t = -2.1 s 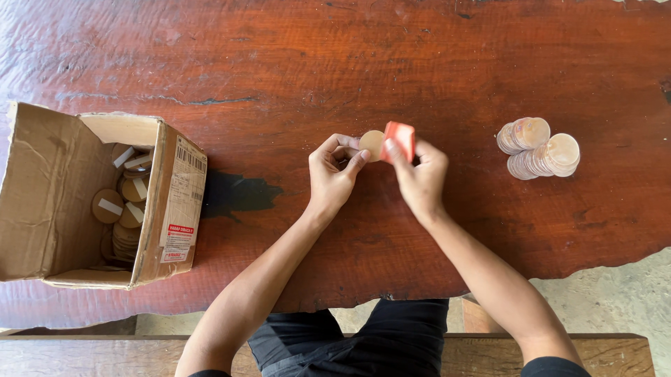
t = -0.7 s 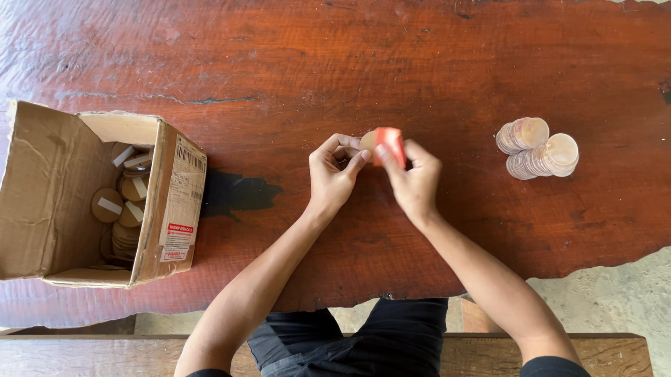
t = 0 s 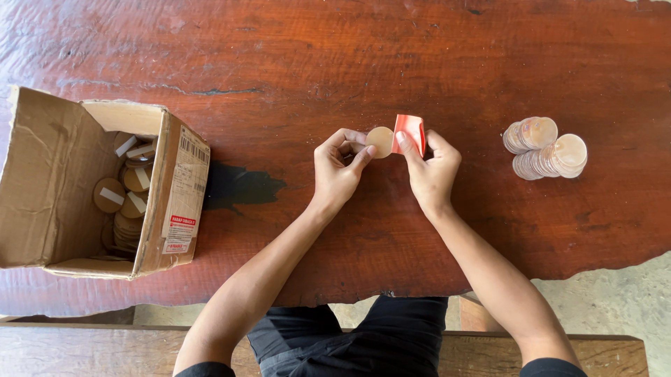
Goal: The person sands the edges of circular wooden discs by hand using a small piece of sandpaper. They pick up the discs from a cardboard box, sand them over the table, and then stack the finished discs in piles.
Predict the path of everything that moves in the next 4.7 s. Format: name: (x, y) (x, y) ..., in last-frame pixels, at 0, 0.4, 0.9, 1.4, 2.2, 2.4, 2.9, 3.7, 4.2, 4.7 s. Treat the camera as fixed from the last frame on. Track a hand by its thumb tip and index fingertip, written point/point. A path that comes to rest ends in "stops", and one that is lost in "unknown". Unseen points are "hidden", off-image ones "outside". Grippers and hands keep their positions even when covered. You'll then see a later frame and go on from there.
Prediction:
folded orange sandpaper: (409, 134) (405, 135) (402, 138) (391, 144) (395, 141) (404, 135) (407, 133) (408, 133) (401, 136) (387, 143)
right hand: (399, 133)/(410, 156) (396, 136)/(411, 157) (392, 138)/(405, 148) (380, 145)/(395, 155) (383, 142)/(398, 152) (394, 136)/(408, 148) (398, 134)/(412, 146) (399, 133)/(412, 146) (391, 139)/(403, 148) (377, 146)/(390, 153)

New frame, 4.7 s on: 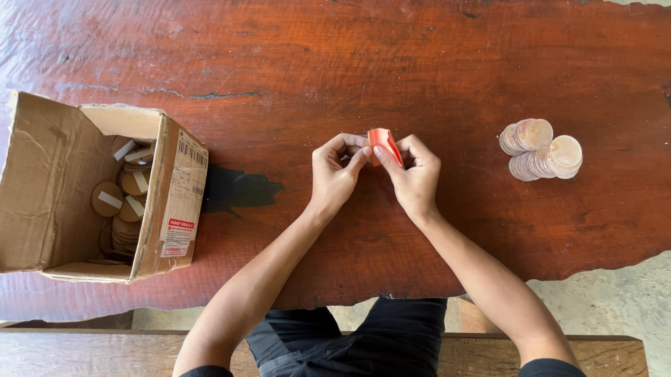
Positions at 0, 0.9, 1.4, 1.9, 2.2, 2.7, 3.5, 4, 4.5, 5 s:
folded orange sandpaper: (384, 145) (385, 144) (398, 137) (399, 137) (392, 139) (404, 134) (399, 137) (400, 137) (387, 141) (383, 143)
right hand: (374, 148)/(387, 155) (375, 147)/(389, 153) (388, 139)/(400, 148) (389, 139)/(402, 149) (383, 143)/(396, 151) (394, 135)/(406, 150) (390, 138)/(403, 146) (391, 138)/(403, 147) (379, 143)/(393, 146) (374, 146)/(387, 150)

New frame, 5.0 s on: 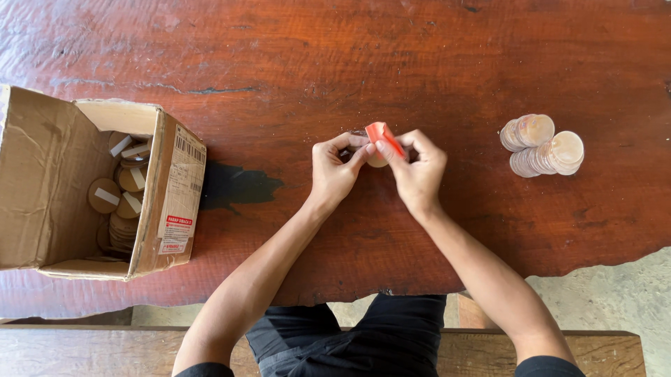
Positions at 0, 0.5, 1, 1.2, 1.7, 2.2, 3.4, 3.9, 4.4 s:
folded orange sandpaper: (384, 138) (395, 131) (396, 132) (381, 139) (388, 135) (395, 132) (399, 130) (396, 126) (416, 120)
round wooden disc: (377, 156) (380, 152) (382, 153) (378, 157) (381, 156) (383, 154) (386, 152) (395, 149) (431, 114)
left hand: (376, 143)/(374, 142) (375, 143)/(374, 140) (377, 144)/(375, 142) (377, 145)/(374, 144) (378, 146)/(375, 145) (378, 146)/(376, 144) (381, 144)/(379, 142) (377, 143)/(375, 144) (388, 116)/(391, 118)
right hand: (375, 141)/(388, 145) (387, 134)/(398, 137) (389, 132)/(400, 136) (374, 141)/(385, 142) (381, 137)/(393, 138) (389, 132)/(399, 132) (395, 130)/(401, 131) (393, 131)/(399, 130) (417, 121)/(423, 123)

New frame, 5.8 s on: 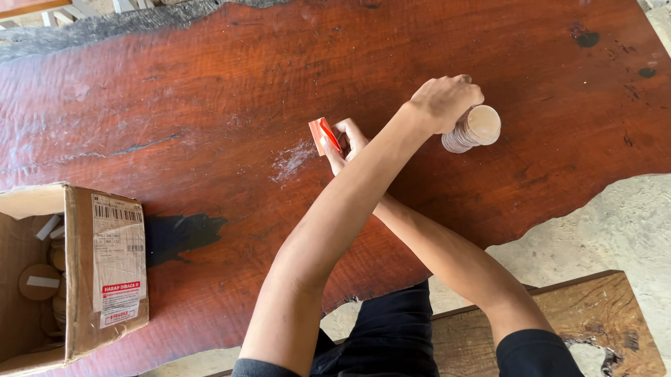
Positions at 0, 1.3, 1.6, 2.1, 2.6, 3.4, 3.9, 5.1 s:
folded orange sandpaper: (325, 136) (335, 138) (359, 140) (364, 140) (324, 142) (305, 143) (301, 146) (300, 149)
round wooden disc: hidden hidden hidden hidden hidden (33, 240) (20, 251) (2, 248)
left hand: (446, 116)/(464, 113) (308, 144)/(335, 104) (41, 189)/(68, 171) (80, 241)/(94, 207) (76, 224)/(61, 218) (2, 257)/(13, 252) outside outside
right hand: (323, 137)/(332, 144) (333, 142)/(341, 149) (361, 142)/(369, 150) (366, 141)/(373, 141) (327, 144)/(333, 143) (307, 145)/(313, 144) (303, 148)/(310, 150) (301, 151)/(310, 153)

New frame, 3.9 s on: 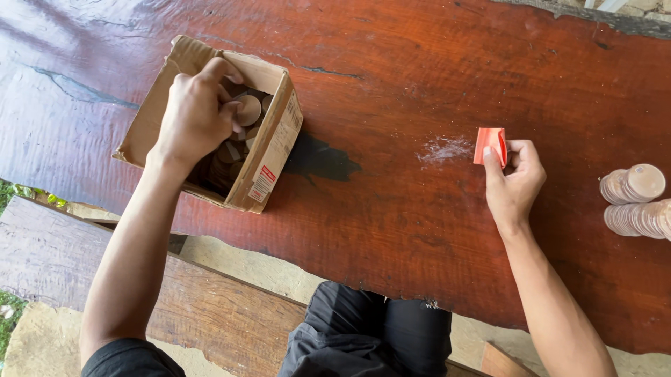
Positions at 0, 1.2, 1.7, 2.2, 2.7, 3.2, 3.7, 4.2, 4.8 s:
folded orange sandpaper: (491, 146) (485, 148) (496, 142) (509, 141) (506, 141) (503, 150) (495, 152) (491, 157) (506, 154)
round wooden disc: (246, 110) (233, 101) (232, 85) (454, 116) (472, 122) (481, 136) stops
left hand: (230, 108)/(241, 84) (220, 116)/(223, 96) (209, 91)/(240, 68) (444, 122)/(439, 113) (467, 131)/(463, 128) (477, 146)/(471, 142) stops
right hand: (492, 149)/(497, 155) (485, 150)/(493, 157) (493, 145)/(504, 152) (503, 138)/(508, 139) (506, 137)/(486, 141) (500, 146)/(495, 152) (488, 149)/(486, 162) (486, 145)/(478, 158) (503, 150)/(492, 165)

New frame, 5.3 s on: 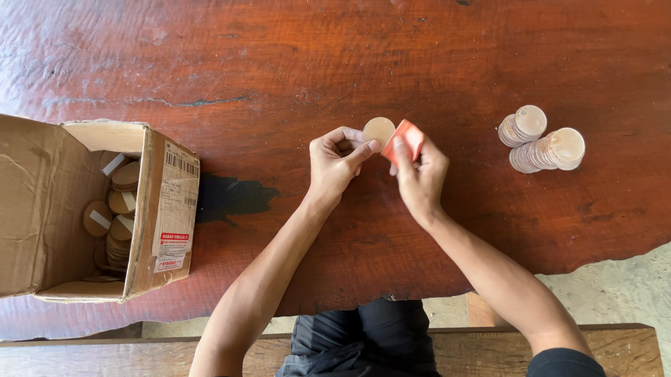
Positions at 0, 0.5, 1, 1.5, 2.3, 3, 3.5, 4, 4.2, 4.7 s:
folded orange sandpaper: (404, 141) (396, 144) (390, 147) (400, 141) (391, 145) (403, 137) (391, 145) (397, 139) (407, 135) (391, 142)
right hand: (400, 139)/(394, 156) (391, 142)/(386, 156) (384, 146)/(385, 161) (396, 139)/(394, 147) (385, 145)/(386, 152) (397, 139)/(401, 153) (383, 146)/(393, 166) (387, 140)/(398, 158) (397, 134)/(407, 155) (381, 143)/(396, 163)

